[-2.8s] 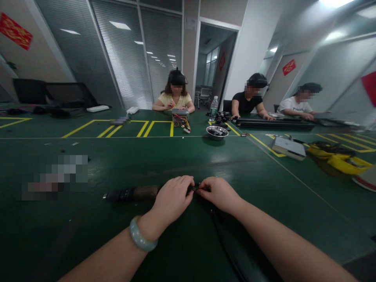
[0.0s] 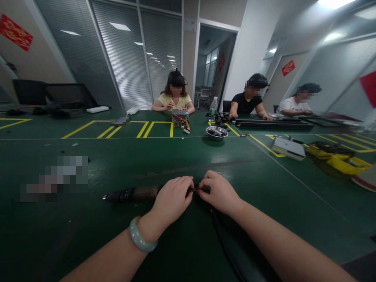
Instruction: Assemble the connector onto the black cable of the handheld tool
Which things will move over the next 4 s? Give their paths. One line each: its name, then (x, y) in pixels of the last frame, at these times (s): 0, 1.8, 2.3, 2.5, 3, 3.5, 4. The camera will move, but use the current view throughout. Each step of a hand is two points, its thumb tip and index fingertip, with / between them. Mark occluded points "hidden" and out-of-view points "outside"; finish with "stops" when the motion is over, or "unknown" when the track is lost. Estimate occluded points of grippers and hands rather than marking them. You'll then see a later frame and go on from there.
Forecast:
black electric screwdriver with cable: (149, 193) hidden hidden hidden (300, 179) (298, 178) (209, 177)
left hand: (190, 193)/(193, 190) (194, 196)/(196, 183) (195, 196)/(196, 183) (194, 196)/(196, 183) (194, 196)/(197, 183) (194, 195)/(196, 183) (194, 191)/(200, 174)

